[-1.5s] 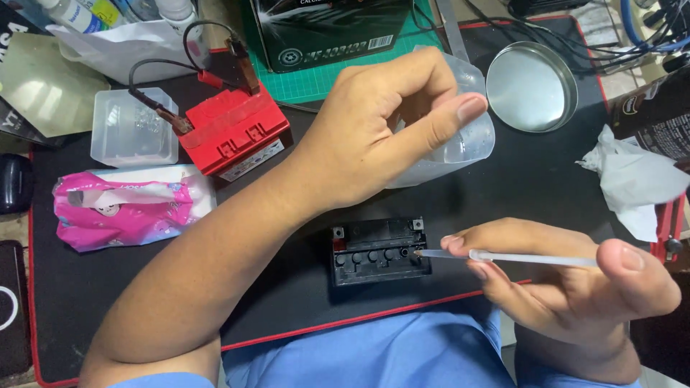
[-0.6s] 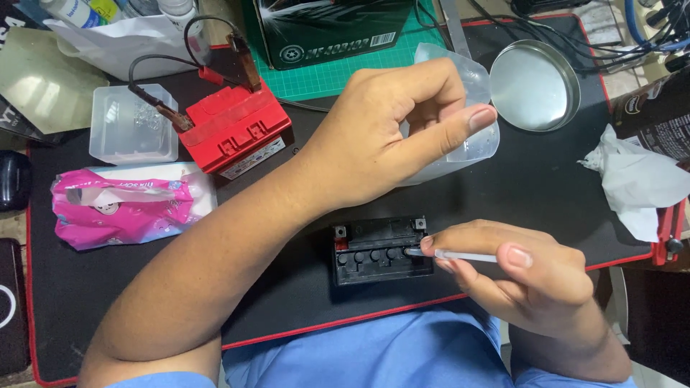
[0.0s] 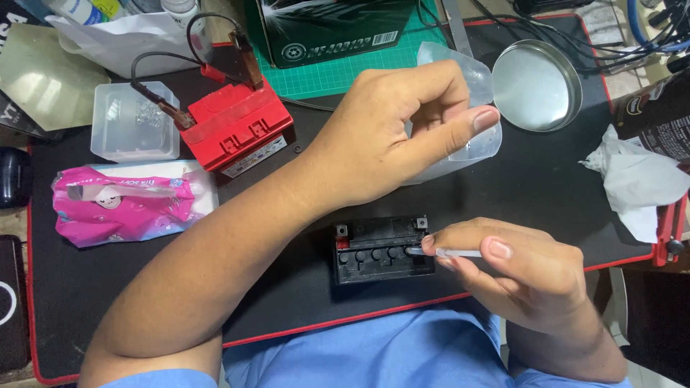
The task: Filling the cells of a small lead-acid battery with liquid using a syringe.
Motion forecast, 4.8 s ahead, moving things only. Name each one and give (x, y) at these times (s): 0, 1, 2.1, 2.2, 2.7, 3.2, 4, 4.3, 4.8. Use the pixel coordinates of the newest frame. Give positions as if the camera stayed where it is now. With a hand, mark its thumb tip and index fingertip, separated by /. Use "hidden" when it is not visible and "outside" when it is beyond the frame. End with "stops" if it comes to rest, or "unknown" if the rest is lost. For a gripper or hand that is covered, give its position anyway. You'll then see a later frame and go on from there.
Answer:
clear plastic syringe: (440, 252) (433, 252) (424, 252) (424, 252) (458, 251) (600, 121) (477, 72) (474, 78) (477, 79)
left hand: (487, 119)/(444, 135) (490, 121)/(444, 138) (490, 124)/(444, 139) (489, 122)/(443, 139) (490, 119)/(446, 140) (442, 60)/(443, 100) (465, 93)/(470, 74) (464, 97)/(467, 82) (463, 98)/(469, 94)
right hand: (448, 256)/(490, 242) (445, 265)/(457, 247) (447, 264)/(434, 253) (445, 263)/(431, 252) (482, 254)/(480, 249) outside/(669, 69) (493, 63)/(475, 42) (488, 62)/(474, 60) (486, 67)/(481, 58)

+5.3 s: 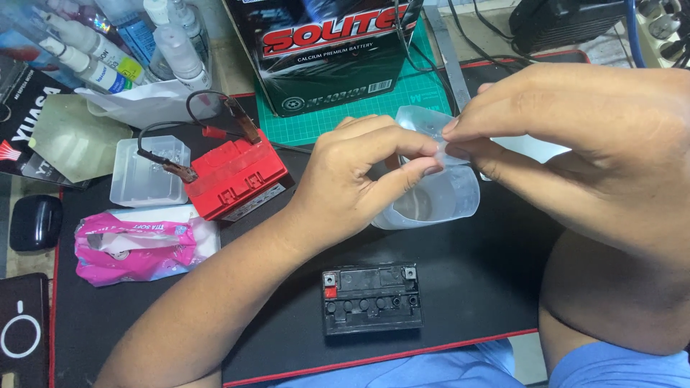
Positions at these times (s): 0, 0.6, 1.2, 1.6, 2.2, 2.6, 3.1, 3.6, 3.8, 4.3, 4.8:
left hand: (436, 167)/(438, 155) (438, 167)/(436, 159) (437, 167)/(437, 159) (437, 168)/(437, 160) (432, 166)/(428, 160) (424, 163)/(421, 158) (425, 166)/(421, 158) (426, 165)/(425, 157) (430, 167)/(426, 157) (435, 169)/(434, 158) (435, 168)/(436, 155)
right hand: (451, 137)/(447, 129) (460, 132)/(461, 129) (470, 124)/(484, 113) (466, 119)/(492, 115) (460, 111)/(471, 116) (461, 122)/(468, 114) (466, 123)/(478, 114) (473, 117)/(485, 113) (464, 125)/(475, 120) (458, 115)/(478, 108) (461, 113)/(478, 112)

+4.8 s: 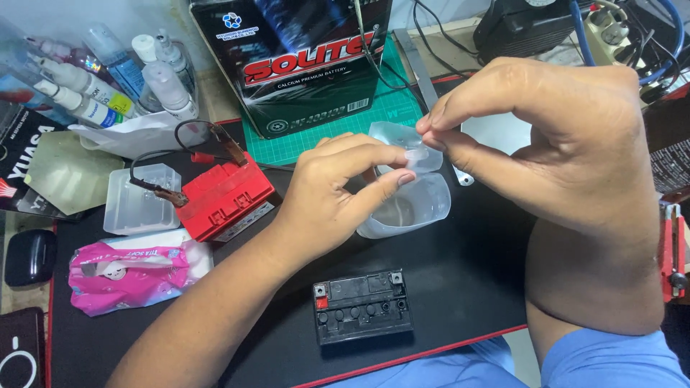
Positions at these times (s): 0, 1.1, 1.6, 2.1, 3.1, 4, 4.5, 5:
clear plastic syringe: (416, 152) (421, 149) (423, 144) (423, 143) (419, 148) (499, 226) (474, 290) (428, 295)
left hand: (408, 177)/(408, 165) (408, 175)/(408, 163) (407, 175)/(407, 166) (407, 174)/(407, 166) (407, 176)/(408, 164) (437, 239)/(409, 217) (405, 276)/(381, 259) (348, 377)/(344, 274)
right hand: (422, 126)/(435, 125) (441, 99)/(461, 106) (436, 95)/(474, 92) (437, 90)/(474, 96) (423, 109)/(452, 93) (478, 217)/(494, 199) (457, 304)/(586, 278) (422, 311)/(495, 281)

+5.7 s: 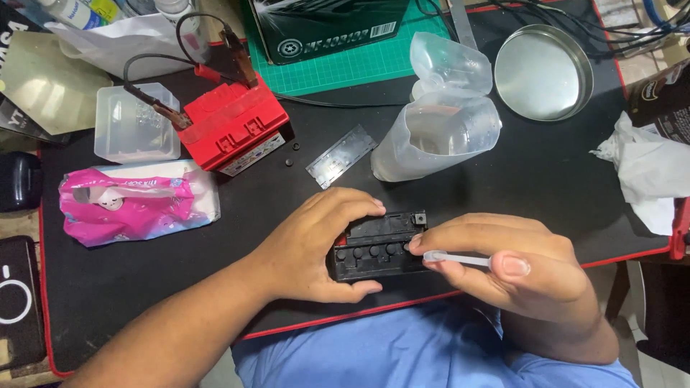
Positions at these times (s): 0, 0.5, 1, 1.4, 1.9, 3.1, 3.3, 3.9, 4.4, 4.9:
clear plastic syringe: (444, 257) (442, 255) (437, 257) (435, 258) (432, 257) (425, 259) (425, 256) (482, 265) (604, 82) (539, 46)
left hand: (380, 289)/(382, 211) (380, 283)/(381, 208) (378, 284)/(382, 209) (379, 285)/(384, 209) (380, 284)/(382, 210) (379, 283)/(384, 209) (380, 283)/(383, 209) (372, 307)/(386, 208) (403, 237)/(400, 202) (479, 18)/outside
right hand: (434, 262)/(427, 258) (429, 257)/(454, 255) (434, 261)/(488, 267) (434, 259)/(471, 259) (431, 259)/(455, 261) (429, 269)/(434, 267) (422, 264)/(434, 257) (488, 280)/(532, 272) (684, 113)/outside (563, 47)/(592, 30)

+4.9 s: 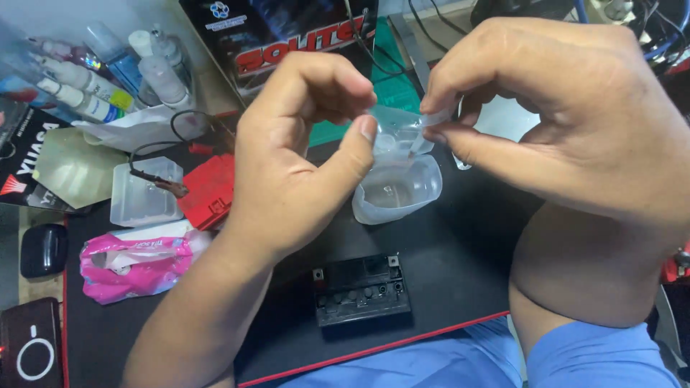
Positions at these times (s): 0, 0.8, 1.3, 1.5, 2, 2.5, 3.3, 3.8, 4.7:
clear plastic syringe: (425, 131) (401, 141) (400, 145) (399, 144) (399, 142) (399, 137) (402, 130) (404, 129) (407, 126)
left hand: (370, 119)/(363, 93) (401, 150)/(404, 133) (401, 156)/(403, 140) (400, 157)/(403, 141) (396, 155)/(401, 139) stops
right hand: (446, 130)/(455, 121) (404, 132)/(405, 133) (406, 141)/(404, 139) (406, 139)/(407, 137) (408, 142)/(407, 138) (411, 143)/(409, 132) (412, 138)/(411, 112) (417, 134)/(415, 100) (404, 138)/(404, 83)

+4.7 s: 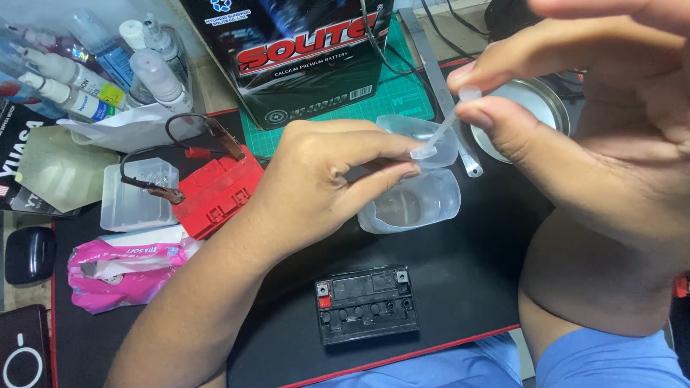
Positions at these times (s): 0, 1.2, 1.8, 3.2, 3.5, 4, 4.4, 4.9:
clear plastic syringe: (432, 142) (433, 142) (434, 144) (592, 205) (497, 312) (461, 324) (438, 307) (441, 313)
left hand: (415, 169)/(425, 149) (416, 171)/(426, 150) (417, 172)/(424, 152) (417, 210)/(339, 218) (377, 267)/(325, 292) (339, 292)/(348, 285) (335, 311)/(361, 273) (336, 306)/(362, 268)
right hand: (430, 156)/(437, 98) (428, 170)/(443, 81) (430, 164)/(449, 62) (592, 213)/(600, 165) (477, 329)/(476, 301) (446, 318)/(540, 323) (480, 298)/(428, 306) (507, 311)/(433, 303)

